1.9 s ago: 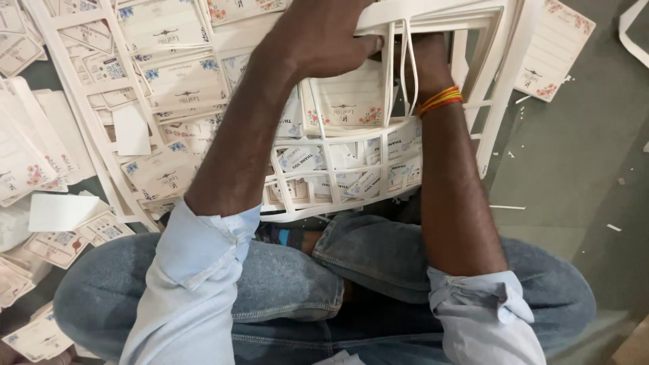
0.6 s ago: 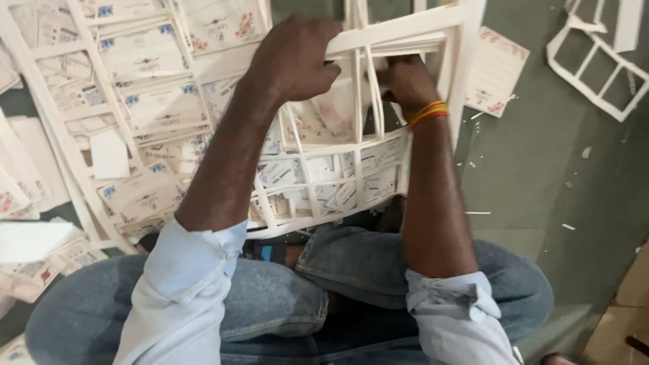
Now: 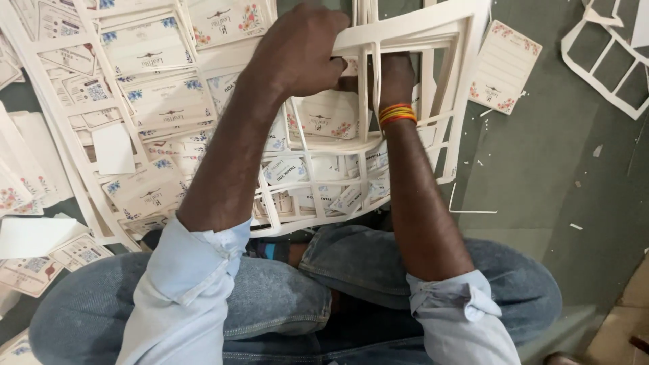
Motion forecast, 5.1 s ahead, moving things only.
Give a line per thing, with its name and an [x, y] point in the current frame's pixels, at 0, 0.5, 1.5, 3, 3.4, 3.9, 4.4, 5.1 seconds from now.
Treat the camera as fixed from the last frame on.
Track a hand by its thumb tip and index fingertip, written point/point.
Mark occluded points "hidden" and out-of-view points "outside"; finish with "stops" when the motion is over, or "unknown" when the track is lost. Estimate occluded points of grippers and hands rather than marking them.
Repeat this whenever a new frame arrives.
stack of white die-cut card sheets: [231, 91] [235, 87] [240, 81] [232, 64] [227, 74] [216, 69] [229, 77] [215, 92]
left hand: [339, 63]/[337, 41] [339, 60]/[343, 35] [402, 67]/[342, 46] [317, 44]/[322, 23] [313, 50]/[314, 35] [309, 41]/[317, 20] [331, 67]/outside [327, 72]/[318, 42]
right hand: [365, 62]/[380, 41] [411, 32]/[408, 37] [408, 102]/[420, 78] outside [396, 7]/outside [410, 72]/[420, 62] [410, 114]/[419, 107] [390, 90]/[402, 85]

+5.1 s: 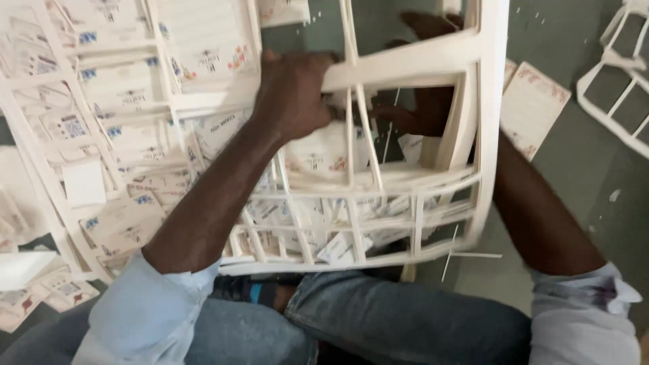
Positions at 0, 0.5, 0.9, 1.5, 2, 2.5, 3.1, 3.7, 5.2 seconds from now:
stack of white die-cut card sheets: [227, 127] [244, 122] [244, 118] [241, 120] [237, 119] stops
blue floral lined card: hidden [370, 145] [381, 144] [385, 143] [388, 146] [388, 147] [382, 150] [381, 144] hidden
left hand: [342, 113]/[335, 83] [344, 107]/[352, 73] [347, 103]/[349, 75] [353, 101]/[350, 77] [356, 90]/[350, 72] [349, 95]/[347, 73] [357, 95]/[348, 70] [350, 85]/[343, 63] [351, 113]/[349, 66]
right hand: [406, 131]/[420, 127] [381, 137]/[386, 140] [396, 147]/[422, 150] [402, 156]/[408, 153] [397, 162]/[411, 169] [392, 164]/[392, 154] [390, 157]/[431, 150] [378, 156]/[371, 120] [369, 132]/[376, 136]

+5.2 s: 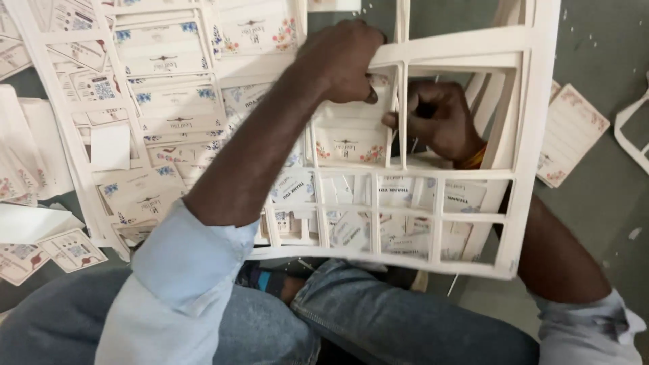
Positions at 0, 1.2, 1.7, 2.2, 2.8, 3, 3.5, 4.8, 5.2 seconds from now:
stack of white die-cut card sheets: [256, 99] [280, 95] [280, 89] [271, 87] [279, 98] [265, 104] [271, 102] [173, 288] [227, 217]
bunch of pink floral lined cards: [352, 122] [360, 119] [361, 118] [389, 100] [397, 105] [441, 110] outside [585, 221] [585, 221]
blue floral lined card: hidden hidden hidden hidden [370, 129] [370, 129] [370, 129] [370, 129] [396, 185]
left hand: [372, 100]/[374, 52] [368, 77]/[383, 49] [377, 82]/[381, 57] [392, 77]/[381, 50] [380, 64]/[372, 33] [385, 65]/[370, 41] [361, 62]/[373, 30] [268, 294]/[275, 274] [279, 251]/[290, 206]
right hand: [390, 119]/[397, 124] [386, 89]/[381, 93] [394, 93]/[386, 79] [401, 96]/[417, 67] [421, 127]/[408, 111] [475, 143]/[465, 129] [609, 143]/[629, 105] [403, 122]/[481, 93] [427, 102]/[443, 77]

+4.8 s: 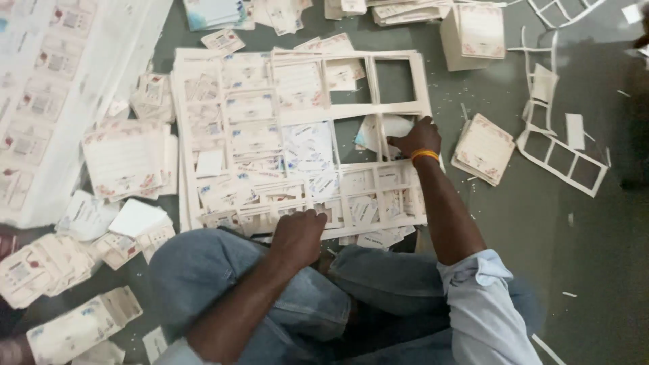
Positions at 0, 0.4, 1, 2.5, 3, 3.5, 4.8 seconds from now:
stack of white die-cut card sheets: [303, 140] [307, 138] [307, 135] [319, 129] [331, 125] stops
blue floral lined card: [385, 135] [390, 134] [412, 127] [415, 131] [432, 104] [372, 185] [209, 28]
left hand: [316, 234]/[320, 219] [316, 223]/[326, 183] [317, 210]/[329, 178] [315, 199]/[331, 171] [331, 203]/[333, 168] [349, 184]/[348, 190] [300, 187]/[291, 178]
right hand: [390, 137]/[430, 119] [402, 132]/[409, 120] [434, 124]/[431, 118] [426, 138]/[434, 137] [445, 115]/[454, 114] [388, 199]/[395, 184] [222, 49]/[230, 53]

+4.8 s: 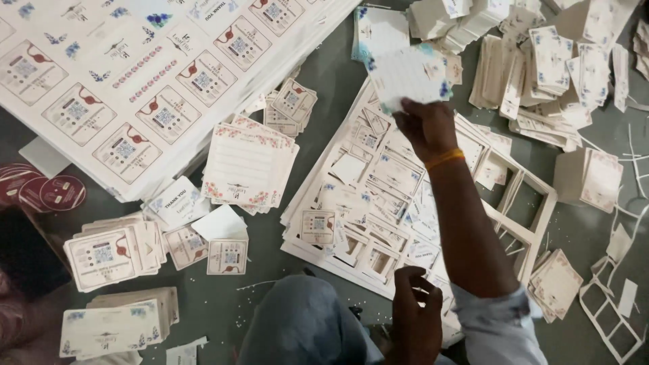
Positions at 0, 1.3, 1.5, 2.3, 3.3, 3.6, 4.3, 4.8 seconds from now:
stack of white die-cut card sheets: [418, 203] [418, 203] [418, 203] [409, 206] [424, 216] stops
bunch of small white thank-you cards: hidden outside outside outside [470, 328] [469, 323] [444, 315] [462, 321]
left hand: [435, 288]/[421, 268] [445, 354]/[438, 344] outside/[448, 350] [434, 364]/[429, 353] [454, 310]/[436, 287] [451, 302]/[434, 282] [460, 320]/[446, 320] [469, 325]/[460, 285]
right hand: [409, 101]/[412, 108] [479, 363]/[498, 333] [475, 359]/[491, 330] outside/[471, 339] [430, 364]/[424, 349] outside [482, 364]/[493, 352] [466, 307]/[478, 292]

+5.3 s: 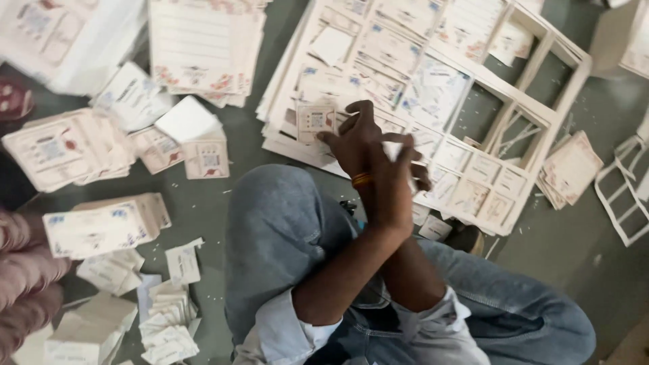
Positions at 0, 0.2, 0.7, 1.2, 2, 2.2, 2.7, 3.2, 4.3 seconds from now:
stack of white die-cut card sheets: [433, 83] [433, 83] [433, 83] [433, 83] [433, 83] [433, 83] [433, 83] [454, 83] [450, 91]
bunch of small white thank-you cards: [400, 157] [420, 170] [493, 224] [504, 222] [476, 165] [442, 167] [433, 183] [431, 196] [427, 226]
small cream QR code card: [316, 122] [371, 140] [560, 217] [596, 212] [541, 224] [602, 192] outside stops
left hand: [414, 144]/[409, 140] [419, 143]/[418, 136] [493, 180]/[514, 191] [519, 197]/[523, 183] [489, 159]/[480, 107] [452, 151]/[443, 124] [451, 165]/[441, 157] [454, 193]/[452, 188] [433, 208]/[440, 206]
right hand: [326, 136]/[356, 119] [401, 159]/[406, 150] [547, 220]/[550, 217] [550, 208]/[548, 208] [499, 206]/[515, 188] [535, 184]/[548, 168] [468, 216]/[471, 203] [482, 224]/[483, 212] [486, 220]/[487, 205]

